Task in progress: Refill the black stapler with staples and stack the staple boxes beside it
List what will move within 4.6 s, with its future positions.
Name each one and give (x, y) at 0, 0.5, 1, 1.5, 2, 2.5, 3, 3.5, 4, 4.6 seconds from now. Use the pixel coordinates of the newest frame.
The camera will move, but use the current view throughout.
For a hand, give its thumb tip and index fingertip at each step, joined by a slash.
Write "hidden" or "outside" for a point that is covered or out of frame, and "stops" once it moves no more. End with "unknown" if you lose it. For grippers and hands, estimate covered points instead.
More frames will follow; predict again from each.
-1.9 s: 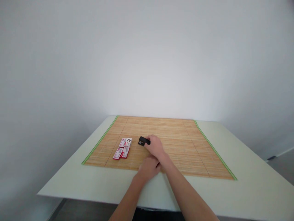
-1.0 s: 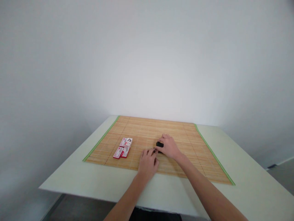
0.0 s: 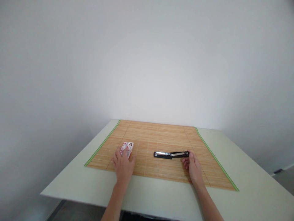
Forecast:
red and white staple box: (128, 154) (157, 168) (163, 168) (164, 168) (165, 168) (159, 168) (164, 167) (164, 167) (165, 168) (166, 170)
strip of staples: hidden hidden hidden hidden hidden hidden (170, 165) hidden hidden (163, 159)
left hand: (134, 155)/(130, 149) (155, 172)/(159, 164) (158, 174)/(157, 165) (161, 173)/(159, 165) (159, 173)/(157, 164) (159, 173)/(158, 164) (159, 173)/(157, 164) (157, 171)/(157, 164) (158, 159)/(155, 149) (162, 163)/(160, 157)
right hand: (192, 155)/(188, 151) (199, 162)/(201, 158) (173, 167)/(170, 170) (171, 166)/(171, 163) (171, 171)/(169, 164) (162, 168)/(163, 168) (172, 168)/(172, 166) (173, 173)/(171, 168) (166, 169)/(165, 167) (164, 158)/(164, 158)

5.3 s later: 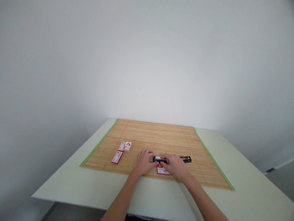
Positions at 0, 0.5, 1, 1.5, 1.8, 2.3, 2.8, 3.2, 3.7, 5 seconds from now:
black stapler: (172, 160) (172, 159) (158, 157) (166, 157) (171, 161) (168, 161) (165, 162) stops
red and white staple box: (163, 170) (163, 170) (163, 170) (163, 170) (163, 171) (153, 166) (159, 166) (157, 166) (157, 166) hidden
red-bordered staple box: (122, 146) (122, 146) (122, 146) (122, 146) (122, 146) (122, 146) (122, 146) (122, 146) (125, 140) (158, 166)
left hand: (159, 163)/(158, 157) (159, 163)/(158, 157) (158, 163)/(158, 157) (156, 159)/(157, 151) (163, 174)/(165, 163) (157, 177)/(155, 160) (161, 174)/(159, 157) (123, 149)/(123, 141) (130, 146)/(127, 137) (130, 143)/(128, 138)
right hand: (162, 162)/(163, 160) (186, 154)/(183, 155) (155, 159)/(157, 156) (168, 157)/(167, 153) (172, 159)/(172, 157) (170, 161)/(170, 157) (167, 163)/(166, 157) (171, 161)/(167, 157) (170, 162)/(168, 157) (169, 162)/(167, 157)

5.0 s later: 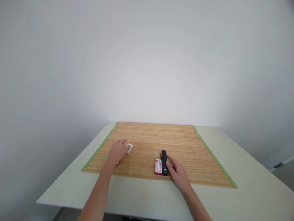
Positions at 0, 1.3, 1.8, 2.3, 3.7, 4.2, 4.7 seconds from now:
black stapler: (164, 163) (164, 162) (164, 162) (164, 162) (164, 162) (187, 161) (198, 160)
red-bordered staple box: (118, 161) hidden (159, 164) (159, 164) (159, 164) (183, 162) (193, 162)
small white staple box: (129, 148) (129, 148) (129, 148) (133, 148) (158, 153) (178, 152) (188, 152)
right hand: (169, 162)/(167, 157) (167, 163)/(166, 160) (168, 163)/(165, 158) (168, 162)/(168, 156) (164, 175)/(164, 160) (187, 172)/(185, 159) (199, 172)/(197, 161)

